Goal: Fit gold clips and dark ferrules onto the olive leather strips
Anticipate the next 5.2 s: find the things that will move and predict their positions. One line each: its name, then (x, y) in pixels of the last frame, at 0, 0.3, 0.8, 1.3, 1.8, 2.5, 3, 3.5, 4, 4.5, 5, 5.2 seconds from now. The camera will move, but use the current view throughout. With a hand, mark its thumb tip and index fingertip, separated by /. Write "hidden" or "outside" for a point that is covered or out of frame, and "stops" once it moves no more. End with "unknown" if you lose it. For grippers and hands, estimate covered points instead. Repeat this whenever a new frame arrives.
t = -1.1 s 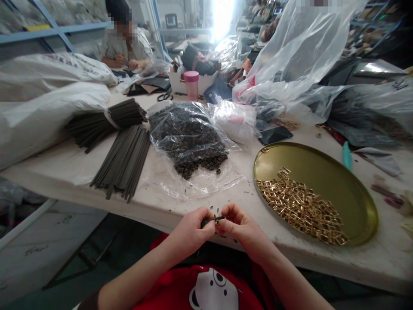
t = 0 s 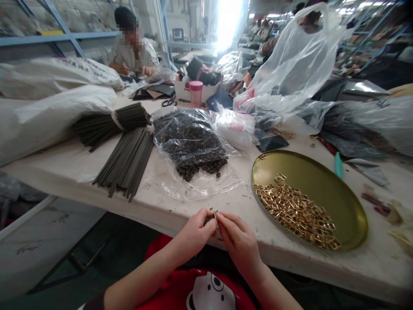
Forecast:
olive leather strip with gold clip: (213, 215) (216, 218) (217, 207) (202, 197) (210, 193) (213, 205) (213, 212) (211, 213) (215, 217) (215, 219) (218, 220) (220, 223)
small dark ferrule: hidden hidden hidden (215, 173) (218, 192) (216, 203) (216, 210) (215, 210) (218, 216) (218, 220) stops
left hand: (215, 220)/(219, 222) (215, 217)/(215, 207) (215, 208)/(223, 197) (206, 192)/(209, 194) (213, 192)/(215, 197) (212, 208)/(216, 195) (212, 213)/(216, 194) (212, 212)/(212, 192) (213, 221)/(218, 206) (218, 225)/(218, 205) (215, 220)/(217, 203) (216, 221)/(219, 225)
right hand: (223, 225)/(215, 215) (224, 216)/(219, 211) (218, 199)/(216, 199) (217, 173)/(216, 175) (220, 193)/(221, 197) (220, 204)/(218, 202) (217, 203)/(210, 198) (218, 210)/(212, 201) (223, 206)/(219, 211) (221, 209)/(220, 218) (219, 211)/(221, 218) (220, 216)/(221, 223)

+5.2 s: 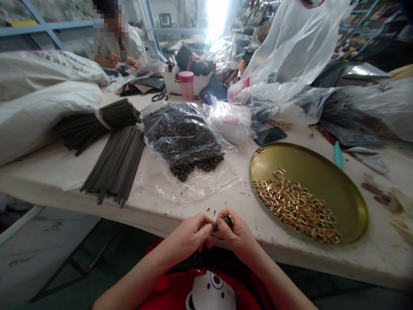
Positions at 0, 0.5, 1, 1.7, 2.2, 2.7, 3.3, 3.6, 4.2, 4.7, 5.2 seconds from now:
olive leather strip with gold clip: (217, 225) (218, 231) (208, 196) (199, 194) stops
olive leather strip: hidden hidden hidden hidden (213, 217) (220, 226) (208, 217) (208, 216) (202, 207) (205, 212) (195, 205)
left hand: (213, 226)/(216, 229) (218, 232)/(222, 243) (180, 186)/(181, 187) (132, 158)/(131, 154) (207, 222)/(212, 224) (223, 234)/(220, 229) (213, 220)/(210, 222) (212, 222)/(211, 224) (202, 213)/(205, 212) (206, 215)/(214, 212) (199, 205)/(203, 201)
right hand: (216, 220)/(218, 227) (221, 229)/(214, 229) (227, 193)/(230, 185) (227, 193)/(230, 185) (229, 198)/(220, 203) (223, 206)/(221, 211) (214, 217)/(208, 217) (213, 222)/(208, 223) (218, 218)/(214, 220) (214, 200)/(220, 217) (212, 172)/(209, 171)

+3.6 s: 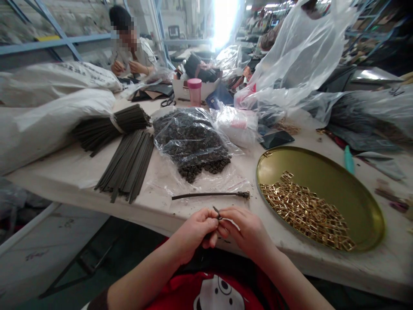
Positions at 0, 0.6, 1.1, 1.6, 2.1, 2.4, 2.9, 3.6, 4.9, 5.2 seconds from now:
olive leather strip: (217, 215) (211, 206) (214, 211) (205, 205) (199, 202) (213, 198) (219, 206) (215, 215) (222, 216) (228, 209)
small dark ferrule: hidden hidden hidden hidden (216, 171) (224, 189) (230, 201) (220, 210) (230, 208) (224, 210)
left hand: (223, 221)/(221, 223) (212, 213)/(215, 212) (215, 215)/(223, 212) (209, 205)/(212, 201) (203, 199)/(207, 198) (212, 200)/(213, 207) (216, 208)/(217, 215) (218, 213)/(221, 214) (218, 218)/(219, 213) (223, 213)/(223, 202)
right hand: (222, 221)/(218, 222) (227, 217)/(224, 220) (223, 200)/(229, 217) (220, 173)/(217, 172) (216, 174)/(216, 176) (226, 188)/(227, 192) (232, 202)/(232, 206) (223, 209)/(225, 216) (235, 203)/(231, 196) (231, 211)/(232, 195)

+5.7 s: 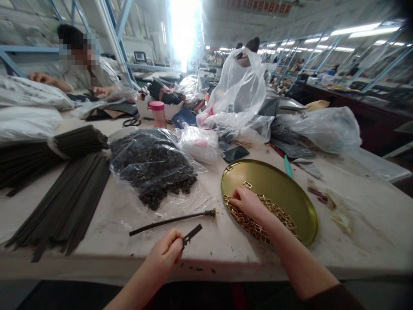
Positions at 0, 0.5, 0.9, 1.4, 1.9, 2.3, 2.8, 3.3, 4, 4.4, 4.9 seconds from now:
olive leather strip: (188, 237) (186, 238) (183, 241) (178, 234) (175, 229) (176, 233) (183, 252) (184, 235) (180, 241) (182, 243) (184, 242)
small dark ferrule: (185, 241) (182, 244) (172, 251) (171, 248) (170, 245) (169, 242) hidden hidden (170, 250) (173, 253) (177, 250)
gold clip: (229, 201) (197, 238) (186, 253) (185, 244) (185, 239) (185, 240) (189, 254) (191, 243) (187, 248) (191, 254) (192, 243)
left hand: (184, 240)/(183, 250) (185, 247)/(186, 255) (183, 250)/(184, 256) (184, 242)/(180, 250) (182, 235)/(178, 244) (181, 240)/(183, 243) (187, 254)/(190, 259) (188, 243)/(187, 257) (186, 247)/(185, 259) (187, 248)/(186, 255) (189, 246)/(188, 253)
right hand: (232, 199)/(234, 201) (198, 242)/(197, 234) (182, 254)/(183, 250) (182, 255)/(185, 247) (182, 249)/(189, 255) (193, 236)/(185, 246) (191, 248)/(188, 245) (189, 255)/(191, 260) (186, 248)/(188, 240) (195, 241)/(189, 249) (192, 240)/(194, 245)

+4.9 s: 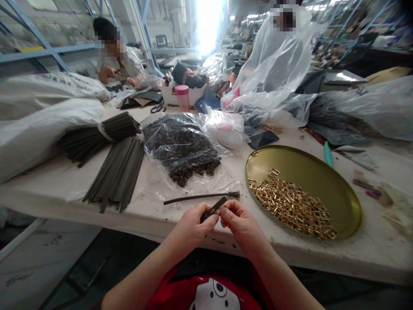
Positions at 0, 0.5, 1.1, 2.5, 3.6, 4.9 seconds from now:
left hand: (218, 214)/(216, 220) (215, 211)/(213, 216) (217, 213)/(215, 220) (217, 214)/(216, 220) (213, 216)/(212, 221) (211, 219)/(212, 222)
right hand: (220, 208)/(222, 213) (219, 213)/(216, 210) (220, 217)/(217, 210) (220, 211)/(221, 214) (214, 213)/(214, 210) (216, 217)/(210, 220)

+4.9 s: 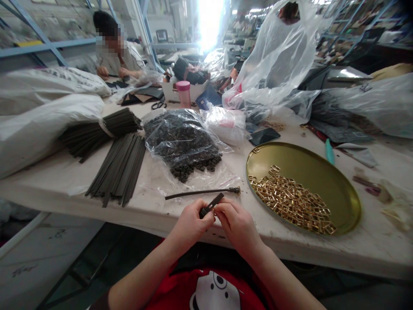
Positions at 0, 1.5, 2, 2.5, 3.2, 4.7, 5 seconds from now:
olive leather strip: (211, 206) (214, 204) (216, 209) (217, 211) (213, 211) (210, 222) (211, 219)
gold clip: (215, 209) (216, 205) (214, 209) (216, 213) (211, 213) (214, 220) (214, 216)
left hand: (211, 213)/(213, 216) (214, 207)/(216, 216) (214, 214)/(215, 219) (217, 217)/(217, 221) (213, 214)/(212, 221) (212, 227)/(214, 232) (215, 222)/(216, 230)
right hand: (217, 210)/(211, 214) (220, 202)/(221, 200) (217, 207)/(217, 210) (218, 212)/(218, 212) (223, 218)/(216, 215) (219, 222)/(218, 225) (219, 222)/(214, 219)

